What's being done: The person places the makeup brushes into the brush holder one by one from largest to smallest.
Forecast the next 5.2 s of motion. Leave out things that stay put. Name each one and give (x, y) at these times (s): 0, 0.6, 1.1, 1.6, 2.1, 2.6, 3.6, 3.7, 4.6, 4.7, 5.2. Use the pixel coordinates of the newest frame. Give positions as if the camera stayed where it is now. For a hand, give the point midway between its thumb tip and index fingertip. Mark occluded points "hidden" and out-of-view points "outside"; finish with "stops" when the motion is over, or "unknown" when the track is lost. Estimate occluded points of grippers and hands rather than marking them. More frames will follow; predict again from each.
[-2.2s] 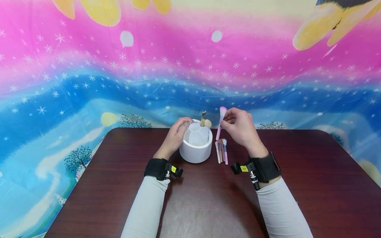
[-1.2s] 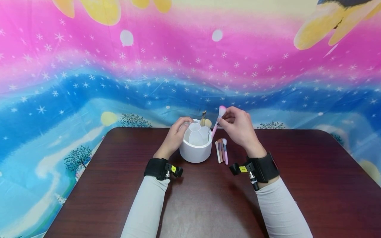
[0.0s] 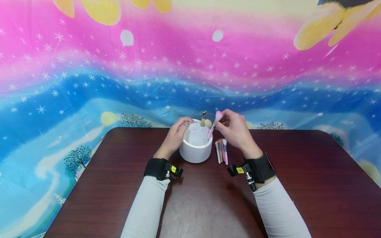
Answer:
large pink makeup brush: (214, 125) (211, 129) (211, 130) (209, 135) stops
right hand: (218, 122) (215, 126) (215, 126) (216, 125) (221, 123) (224, 128) (229, 145) (229, 147) (230, 149) stops

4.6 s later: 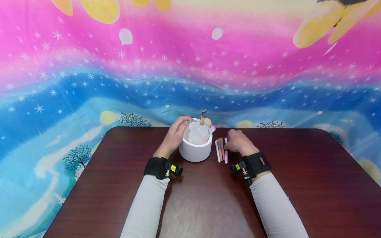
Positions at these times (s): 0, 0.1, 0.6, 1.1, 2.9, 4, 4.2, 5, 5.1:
slimmer pink makeup brush: (226, 151) (227, 151) (229, 150) (230, 150) (229, 131) (225, 120) (222, 118) (214, 123) (214, 123)
right hand: (230, 148) (231, 148) (232, 148) (233, 148) (231, 129) (228, 117) (225, 117) (217, 121) (217, 121)

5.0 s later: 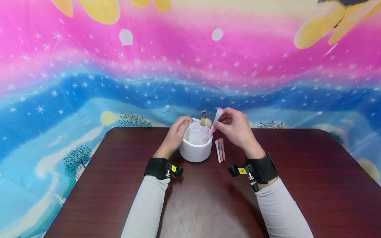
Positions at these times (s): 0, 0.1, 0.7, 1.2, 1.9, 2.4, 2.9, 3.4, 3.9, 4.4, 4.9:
slimmer pink makeup brush: (214, 124) (214, 124) (213, 127) (209, 135) stops
right hand: (218, 121) (217, 122) (216, 124) (215, 128) (220, 124) (225, 131) (227, 143) (226, 145) (228, 146) (228, 144) (232, 145)

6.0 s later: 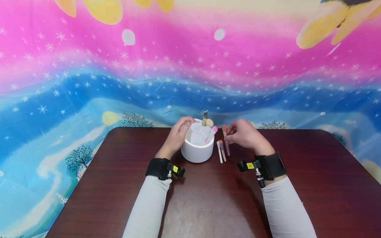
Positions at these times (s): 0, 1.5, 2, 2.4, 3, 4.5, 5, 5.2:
dusty-rose brush with brown bristles: (226, 140) (217, 131) (213, 131) (208, 131) (206, 132) (204, 142) stops
right hand: (228, 139) (218, 132) (216, 130) (212, 130) (210, 131) (208, 139) (215, 132) (219, 127)

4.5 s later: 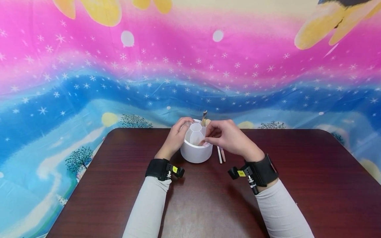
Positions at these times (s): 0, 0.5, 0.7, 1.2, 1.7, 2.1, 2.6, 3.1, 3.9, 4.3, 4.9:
small peach brush with brown bristles: (223, 154) (223, 154) (223, 154) (223, 154) (223, 154) (223, 154) (223, 152) (224, 152) (225, 147) (227, 145) (219, 139)
right hand: (208, 139) (214, 132) (218, 128) (225, 123) (225, 133) (222, 143) (222, 148) (224, 147) (229, 149) (229, 146) (221, 139)

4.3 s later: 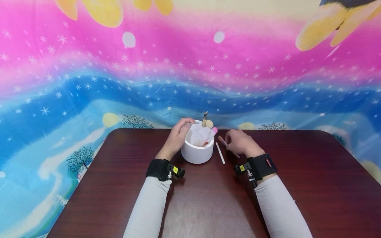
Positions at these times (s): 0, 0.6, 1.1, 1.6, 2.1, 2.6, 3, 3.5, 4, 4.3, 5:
small peach brush with brown bristles: (228, 146) (220, 140) (217, 138) (216, 136) (214, 135) (208, 134) (203, 137) (198, 140) (194, 142) stops
right hand: (229, 147) (221, 139) (219, 137) (219, 137) (216, 137) (210, 136) (205, 137) (202, 141) (203, 139) (209, 134) (217, 132)

